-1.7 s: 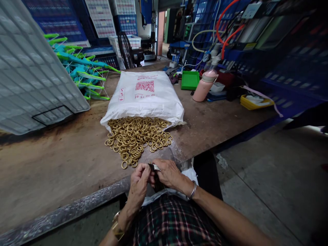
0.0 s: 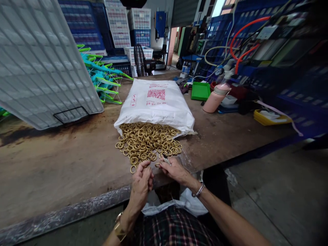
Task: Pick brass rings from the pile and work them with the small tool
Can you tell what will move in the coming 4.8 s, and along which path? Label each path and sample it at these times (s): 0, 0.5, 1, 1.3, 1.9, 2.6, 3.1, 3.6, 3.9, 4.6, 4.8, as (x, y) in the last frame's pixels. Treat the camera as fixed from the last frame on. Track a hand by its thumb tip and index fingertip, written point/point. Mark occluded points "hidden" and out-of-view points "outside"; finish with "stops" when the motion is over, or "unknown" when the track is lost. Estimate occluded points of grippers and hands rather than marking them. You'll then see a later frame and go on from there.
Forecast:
small white-handled knife: (166, 161) (165, 164) (163, 164) (164, 162) (159, 172) (159, 173) (154, 159) (156, 158) (165, 158) (163, 164) (165, 165)
brass ring: (158, 165) (156, 170) (157, 171) (156, 170) (155, 172) (156, 174) (153, 177) hidden hidden hidden hidden
brass ring: hidden hidden hidden hidden hidden hidden hidden (152, 159) (158, 168) (157, 173) (157, 171)
left hand: (151, 165)/(150, 163) (156, 169)/(157, 172) (156, 169)/(158, 176) (155, 169)/(156, 175) (154, 170)/(155, 176) (155, 174)/(155, 182) (151, 172)/(153, 177) (149, 169)/(150, 175) (156, 173)/(158, 166) (158, 171)/(158, 179) (156, 171)/(157, 176)
right hand: (159, 162)/(163, 169) (159, 166)/(162, 173) (158, 167)/(160, 172) (160, 166)/(157, 169) (161, 174)/(158, 175) (163, 176)/(159, 175) (156, 161)/(155, 155) (158, 160)/(155, 160) (159, 165)/(159, 166) (158, 166)/(160, 173) (160, 167)/(161, 173)

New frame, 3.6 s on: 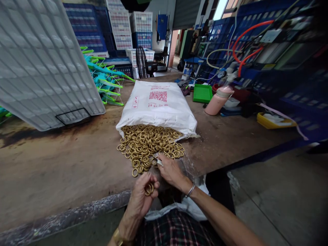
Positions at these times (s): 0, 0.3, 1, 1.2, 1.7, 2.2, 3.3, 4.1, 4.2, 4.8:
small white-handled knife: (158, 161) (168, 162) (166, 168) (167, 169) (162, 178) (155, 163) (169, 162) (168, 165) (168, 166) (160, 176)
brass ring: (154, 162) (160, 172) (159, 177) (159, 175) (158, 178) (157, 182) hidden hidden hidden hidden
left hand: (151, 173)/(152, 179) (159, 178)/(160, 170) (161, 175)/(161, 183) (158, 175)/(159, 181) (158, 177)/(157, 183) (157, 178)/(161, 187) (162, 178)/(162, 176) (160, 175)/(160, 177) (160, 174)/(160, 177) (157, 173)/(157, 178)
right hand: (160, 163)/(157, 163) (162, 169)/(161, 170) (160, 170)/(162, 177) (162, 171)/(163, 177) (165, 180)/(161, 180) (157, 165)/(156, 160) (160, 167)/(161, 169) (158, 168)/(161, 171) (158, 168)/(161, 172) (164, 179)/(160, 180)

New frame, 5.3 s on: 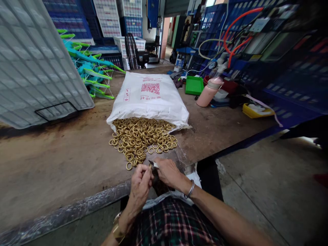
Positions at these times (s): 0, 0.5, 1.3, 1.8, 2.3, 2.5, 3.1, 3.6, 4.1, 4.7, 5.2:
small white-handled knife: (154, 164) (149, 153) (151, 155) (161, 161) (165, 159) (166, 157) (164, 160) (163, 160) (163, 162) (157, 169) (157, 168)
left hand: (154, 168)/(153, 176) (150, 168)/(150, 172) (145, 163)/(144, 167) (153, 163)/(152, 162) (157, 163)/(155, 167) (159, 164)/(156, 168) (159, 167)/(157, 172) (156, 167)/(157, 170) (156, 167)/(156, 173) stops
right hand: (160, 166)/(156, 165) (153, 154)/(151, 151) (153, 156)/(153, 152) (154, 165)/(158, 167) (159, 162)/(161, 166) (160, 160)/(162, 166) (159, 162)/(160, 168) (157, 161)/(158, 167) (156, 162)/(158, 168) (162, 171)/(158, 171) (162, 171)/(158, 169)

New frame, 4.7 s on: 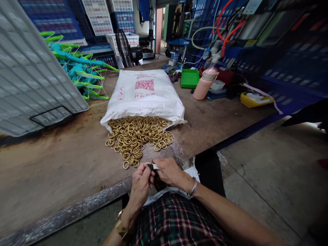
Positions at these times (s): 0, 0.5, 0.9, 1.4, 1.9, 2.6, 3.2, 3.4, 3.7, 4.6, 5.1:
small white-handled knife: (154, 167) (154, 166) (154, 166) (161, 150) (157, 148) (158, 154) (158, 154) (157, 158) (156, 163) (156, 156) (154, 153)
brass ring: hidden hidden (151, 145) (151, 145) (151, 145) (146, 158) (147, 160) (149, 160) (149, 160) (151, 164) hidden
left hand: (151, 164)/(152, 169) (151, 164)/(152, 171) (151, 164)/(152, 172) (149, 167)/(151, 173) (144, 164)/(146, 170) (150, 160)/(152, 164) (150, 161)/(151, 166) (150, 161)/(151, 166) (150, 161)/(152, 167) (153, 169)/(154, 175) (144, 164)/(148, 166)
right hand: (159, 168)/(154, 168) (159, 168)/(155, 167) (158, 167)/(155, 166) (163, 153)/(161, 148) (160, 150)/(159, 145) (151, 158)/(152, 159) (153, 156)/(153, 161) (157, 160)/(155, 163) (157, 165)/(155, 165) (161, 160)/(158, 156) (161, 152)/(158, 150)

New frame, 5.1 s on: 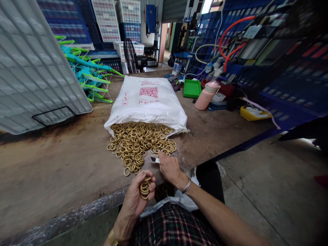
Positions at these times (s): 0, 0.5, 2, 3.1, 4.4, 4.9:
small white-handled knife: (156, 160) hidden (160, 163) (168, 179) (168, 154) (165, 154)
brass ring: hidden hidden (151, 168) (161, 194) hidden hidden
left hand: (147, 172)/(150, 174) (150, 168)/(149, 165) (150, 168)/(150, 173) (161, 192)/(159, 198) (156, 191)/(155, 193) (158, 200)/(154, 189)

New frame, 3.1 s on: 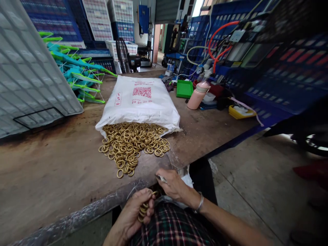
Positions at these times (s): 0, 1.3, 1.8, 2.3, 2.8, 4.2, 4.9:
small white-handled knife: (161, 179) (162, 154) (159, 153) (163, 156) (157, 172) (153, 174) (153, 167)
brass ring: hidden hidden hidden (158, 155) (150, 173) (149, 175) (157, 183)
left hand: (154, 192)/(153, 198) (151, 192)/(149, 193) (152, 201)/(148, 190) (158, 190)/(160, 200) (149, 172)/(149, 174) (147, 174)/(148, 180) (154, 185)/(155, 193)
right hand: (161, 180)/(158, 182) (161, 156)/(158, 148) (161, 155)/(159, 149) (161, 157)/(158, 153) (151, 174)/(150, 174) (155, 178)/(151, 178) (157, 172)/(154, 168)

